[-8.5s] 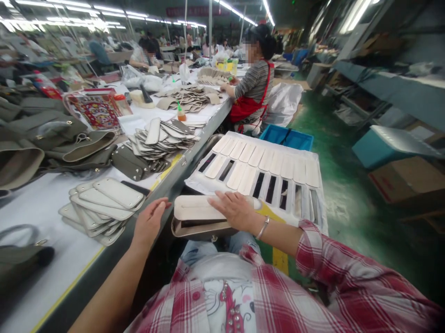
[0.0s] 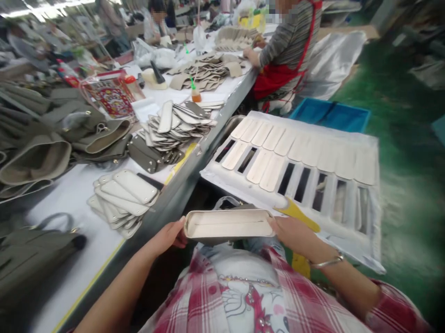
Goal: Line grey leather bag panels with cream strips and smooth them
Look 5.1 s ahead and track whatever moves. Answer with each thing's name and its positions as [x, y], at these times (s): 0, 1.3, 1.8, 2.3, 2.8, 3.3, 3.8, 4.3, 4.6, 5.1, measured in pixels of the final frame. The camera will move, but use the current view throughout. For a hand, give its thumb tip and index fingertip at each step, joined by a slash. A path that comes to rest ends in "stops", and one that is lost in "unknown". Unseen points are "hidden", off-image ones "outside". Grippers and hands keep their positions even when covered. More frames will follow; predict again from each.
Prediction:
cream-topped grey bag lining insert: [229, 224] [228, 222] [229, 222] [228, 221] [232, 222] [235, 227] [238, 231] [219, 218] stops
grey leather handbag shell: [228, 240] [227, 238] [229, 239] [227, 238] [232, 235] [232, 237] [230, 237] [230, 209] [230, 207] [231, 204]
left hand: [184, 219]/[187, 236] [189, 222]/[185, 233] [190, 222]/[184, 233] [186, 220]/[186, 230] [191, 219]/[185, 229] [245, 212]/[249, 206] [255, 212]/[262, 209] [261, 234]/[259, 232] [262, 244]/[261, 231] [260, 246]/[261, 230]

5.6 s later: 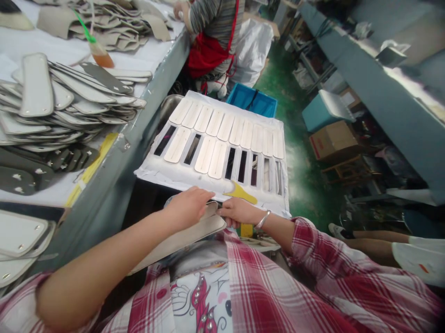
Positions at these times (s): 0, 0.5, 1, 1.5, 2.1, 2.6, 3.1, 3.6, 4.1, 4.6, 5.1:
cream-topped grey bag lining insert: [182, 239] [180, 238] [182, 231] [177, 232] [186, 239] [188, 238] [191, 238] [186, 237] [181, 238] [173, 243] [172, 243]
grey leather handbag shell: [179, 226] [180, 225] [181, 210] [176, 212] [195, 210] [192, 209] [192, 210] [188, 210] [179, 215] [158, 227] [152, 225]
left hand: [207, 210]/[213, 203] [208, 205]/[209, 207] [156, 201]/[167, 198] [124, 257]/[130, 233] [201, 213]/[206, 213] [194, 216]/[202, 214] [192, 222]/[200, 212] [183, 224]/[195, 214] [167, 230]/[181, 216] [127, 250]/[148, 235] [119, 254]/[139, 237]
right hand: [216, 213]/[227, 220] [215, 214]/[228, 220] [215, 211]/[226, 218] [213, 216]/[214, 210] [215, 208]/[216, 209] [212, 209]/[215, 214] [209, 214]/[214, 216] [204, 211]/[206, 214] [188, 217]/[179, 218] [160, 228]/[154, 233] [133, 242]/[134, 246]

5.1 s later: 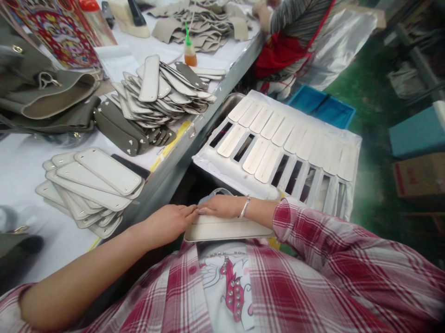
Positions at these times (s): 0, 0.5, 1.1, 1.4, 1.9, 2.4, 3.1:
cream-topped grey bag lining insert: [226, 228] [237, 228] [227, 230] [228, 229] [224, 226] [228, 221] [226, 221]
grey leather handbag shell: [211, 207] [230, 213] [232, 215] [233, 214] [229, 211] stops
left hand: [185, 221]/[199, 213] [234, 240]/[241, 228] [253, 243]/[255, 240] [255, 239]/[255, 237] [254, 233]/[251, 235] [235, 236]/[229, 237] [221, 236]/[217, 233]
right hand: [200, 215]/[195, 219] [273, 226]/[264, 214] [274, 243]/[272, 244] [274, 238]/[273, 237] [260, 230]/[254, 246] [252, 228]/[244, 243] [235, 231]/[226, 246]

